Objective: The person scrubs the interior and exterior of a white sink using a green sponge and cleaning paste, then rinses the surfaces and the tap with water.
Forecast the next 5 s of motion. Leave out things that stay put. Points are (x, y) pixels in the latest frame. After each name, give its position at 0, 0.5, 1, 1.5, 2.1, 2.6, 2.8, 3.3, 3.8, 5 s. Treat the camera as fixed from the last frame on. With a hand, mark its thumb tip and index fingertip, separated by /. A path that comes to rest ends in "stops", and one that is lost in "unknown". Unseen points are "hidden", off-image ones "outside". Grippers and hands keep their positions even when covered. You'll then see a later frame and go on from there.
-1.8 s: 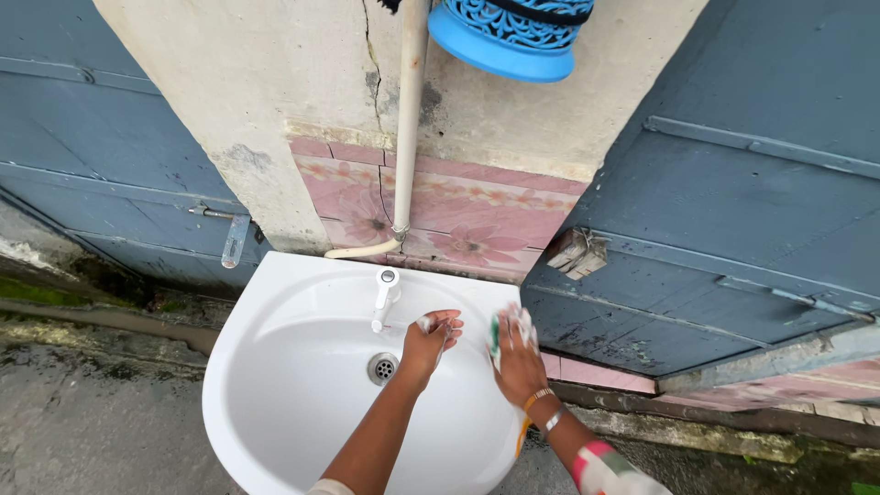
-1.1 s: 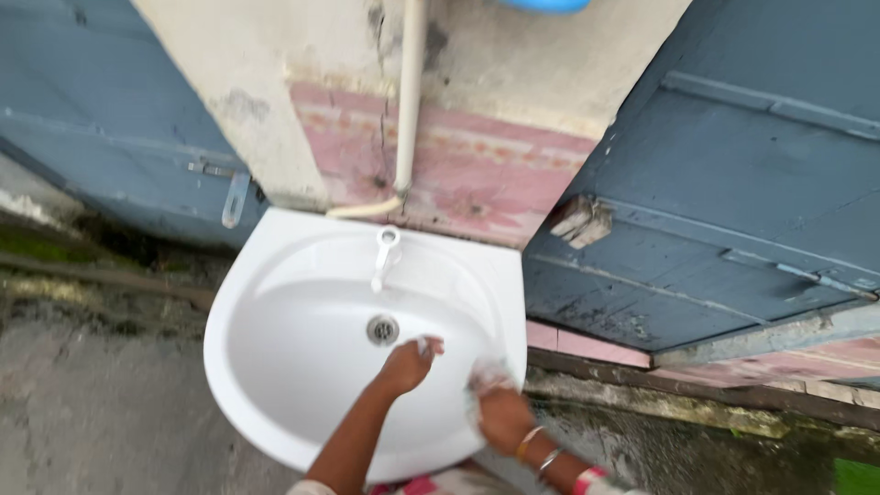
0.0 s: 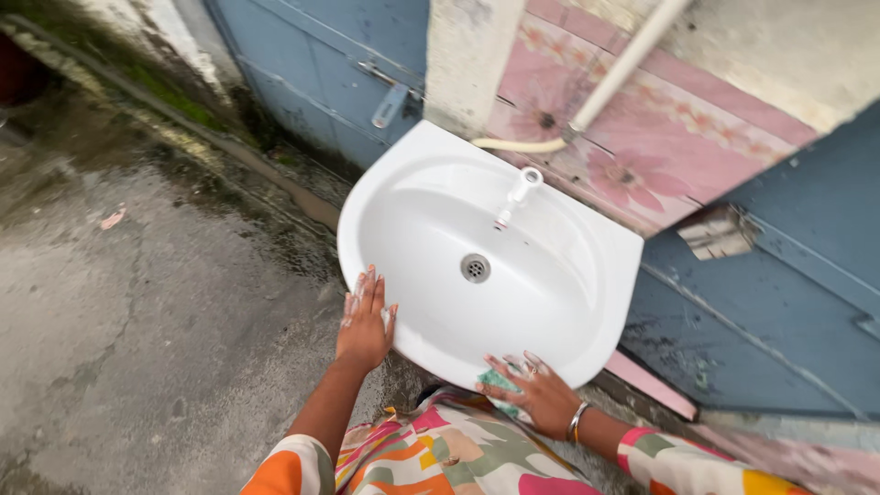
green scrub sponge: (500, 388) (363, 265) (421, 156) (387, 314) (441, 327) (469, 244) (451, 243) (568, 151) (538, 163) (520, 236)
left hand: (392, 303)/(380, 273) (334, 278)/(323, 261) (334, 278)/(327, 263) (368, 285)/(352, 265) (430, 320)/(423, 320) (426, 322)/(414, 329) (440, 306)/(432, 317) (432, 207)/(464, 207) (470, 198)/(499, 199) (506, 377)/(507, 359)
right hand: (514, 406)/(472, 381) (365, 307)/(343, 281) (402, 163)/(402, 135) (383, 323)/(372, 292) (434, 333)/(430, 324) (468, 222)/(467, 240) (457, 205)/(450, 209) (531, 132)/(540, 134) (543, 106)/(528, 115) (535, 214)/(519, 209)

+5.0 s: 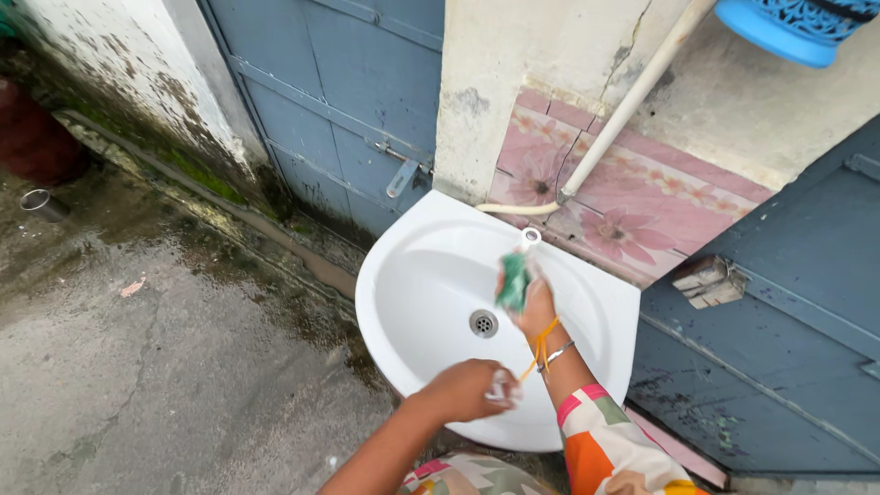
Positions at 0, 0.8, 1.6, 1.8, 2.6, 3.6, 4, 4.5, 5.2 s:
green scrub sponge: (514, 282) (432, 357) (476, 372) (538, 384) (511, 412) (504, 395) (539, 412) (545, 405) (548, 419)
left hand: (509, 406)/(509, 390) (417, 352)/(406, 323) (415, 345)/(400, 322) (438, 368)/(425, 348) (446, 388)/(430, 368) (452, 401)/(439, 400) (457, 403)/(449, 402) (456, 399)/(453, 396) (455, 399)/(449, 403)
right hand: (526, 262)/(511, 258) (422, 366)/(415, 348) (465, 378)/(459, 359) (510, 396)/(507, 383) (506, 419)/(495, 413) (501, 395)/(498, 390) (531, 429)/(521, 402) (538, 417)/(523, 395) (541, 431)/(533, 420)

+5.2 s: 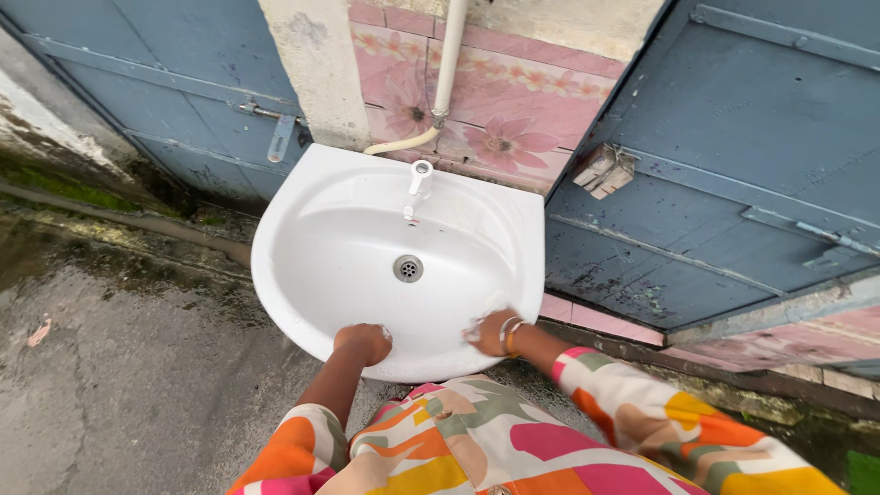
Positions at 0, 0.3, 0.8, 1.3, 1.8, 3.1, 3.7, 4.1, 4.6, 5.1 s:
green scrub sponge: (476, 331) (406, 357) (470, 335) (481, 327) (454, 343) (473, 244) (466, 198) (456, 183) (441, 170) (408, 176)
left hand: (381, 336)/(379, 341) (379, 336)/(380, 337) (382, 330)/(383, 326) (377, 334)/(381, 326) (380, 334)/(377, 337) (434, 268)/(449, 273) (432, 177)/(460, 186) (440, 173)/(447, 166) (436, 153)/(442, 146) (404, 153)/(433, 173)
right hand: (470, 343)/(464, 336) (421, 368)/(400, 354) (457, 351)/(443, 334) (472, 337)/(473, 325) (451, 355)/(440, 349) (459, 215)/(461, 233) (484, 115)/(480, 113) (503, 6)/outside (445, 70)/(441, 67) (423, 162)/(418, 129)

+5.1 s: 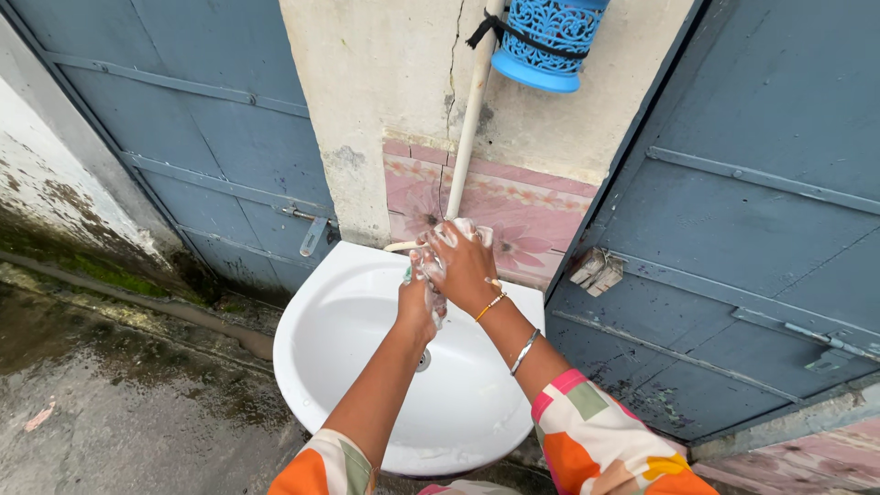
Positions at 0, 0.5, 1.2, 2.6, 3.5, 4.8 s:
green scrub sponge: (417, 275) (414, 292) (450, 296) (391, 279) (372, 281) (376, 317)
left hand: (414, 257)/(437, 273) (406, 270)/(413, 265) (449, 300)/(454, 300) (404, 299)/(406, 275) (388, 307)/(387, 283) (422, 324)/(429, 321)
right hand: (428, 265)/(426, 240) (434, 271)/(433, 255) (454, 293)/(453, 284) (454, 307)/(453, 295) (472, 324)/(470, 316) (475, 337)/(473, 335)

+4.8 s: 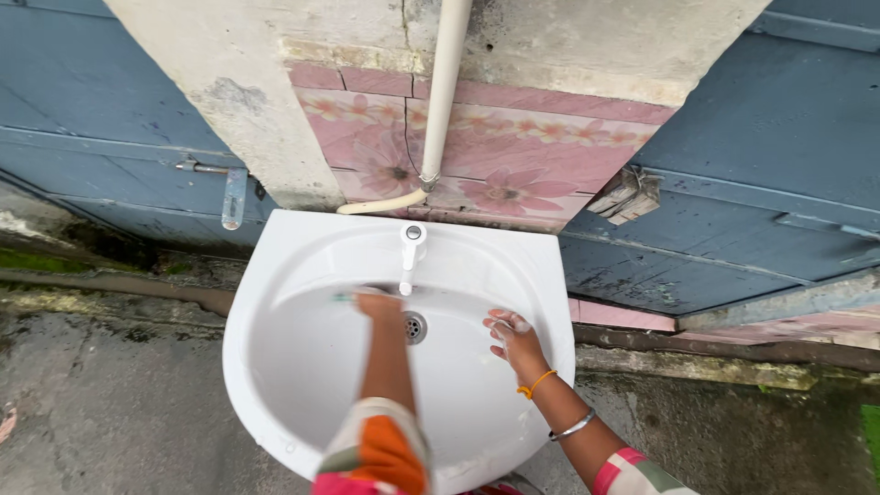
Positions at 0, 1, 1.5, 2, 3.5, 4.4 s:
green scrub sponge: (360, 296) (481, 273) (444, 292) (401, 227) (414, 270) (567, 140)
left hand: (419, 294)/(427, 286) (433, 308)/(437, 295) (423, 267)/(410, 252) (415, 275)/(414, 271) (396, 278)/(398, 274) (404, 207)/(416, 195)
right hand: (497, 322)/(491, 315) (484, 279)/(481, 268) (472, 296)/(446, 283) (416, 235)/(405, 225) (420, 272)/(426, 271) (569, 137)/(543, 105)

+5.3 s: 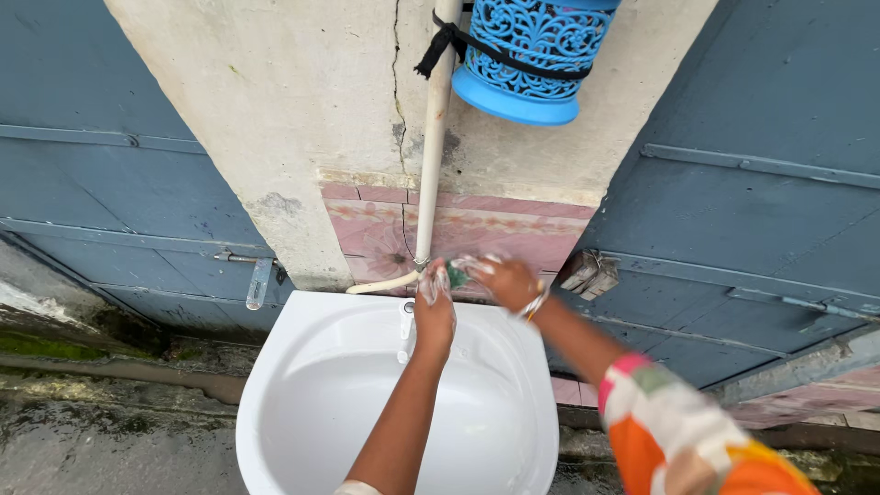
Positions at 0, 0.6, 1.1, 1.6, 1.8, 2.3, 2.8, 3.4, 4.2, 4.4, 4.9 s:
green scrub sponge: (463, 272) (403, 200) (373, 181) (423, 243) (473, 217) (508, 248) (534, 258) (465, 248) (436, 232) (450, 152) (408, 267)
left hand: (443, 272)/(446, 261) (389, 271)/(396, 270) (365, 291)/(376, 286) (379, 283)/(376, 270) (406, 260)/(389, 253) (418, 242)/(422, 244) (390, 250)/(402, 252) (380, 250)/(401, 242) (381, 262)/(395, 248) (365, 272)/(377, 259) (334, 309)/(350, 296)
right hand: (481, 274)/(459, 259) (402, 233)/(389, 217) (374, 212)/(358, 196) (418, 275)/(407, 271) (463, 256)/(448, 248) (517, 271)/(475, 261) (531, 279)/(501, 266) (475, 266)/(460, 232) (439, 250)/(412, 229) (443, 201)/(410, 178) (401, 291)/(389, 275)

